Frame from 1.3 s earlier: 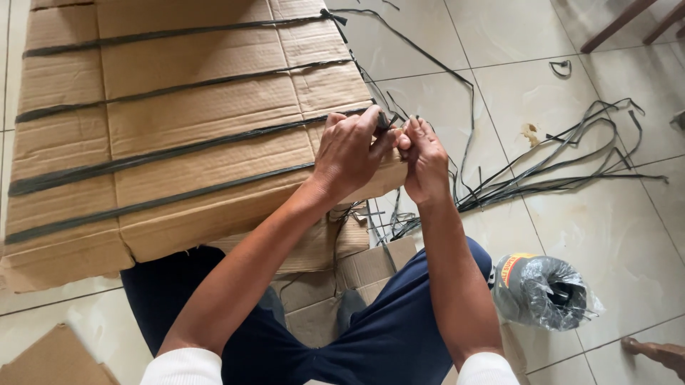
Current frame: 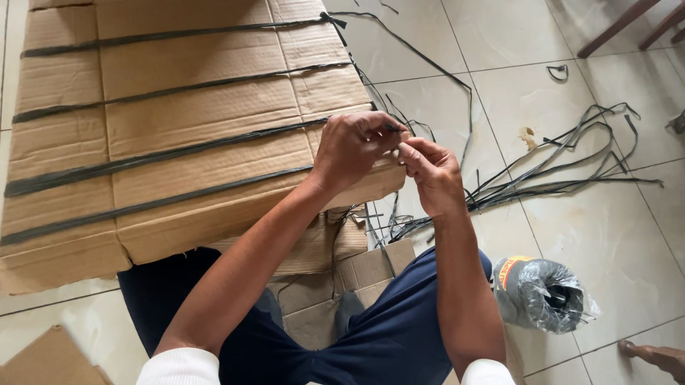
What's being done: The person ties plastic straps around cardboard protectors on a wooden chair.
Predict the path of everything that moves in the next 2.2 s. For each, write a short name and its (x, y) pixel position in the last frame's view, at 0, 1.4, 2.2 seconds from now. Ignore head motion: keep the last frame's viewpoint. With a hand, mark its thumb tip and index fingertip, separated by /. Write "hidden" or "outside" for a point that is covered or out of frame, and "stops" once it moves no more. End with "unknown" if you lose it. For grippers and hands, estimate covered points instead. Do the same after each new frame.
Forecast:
left hand: (402, 133)/(403, 129) (389, 142)/(392, 135) (392, 144)/(392, 138)

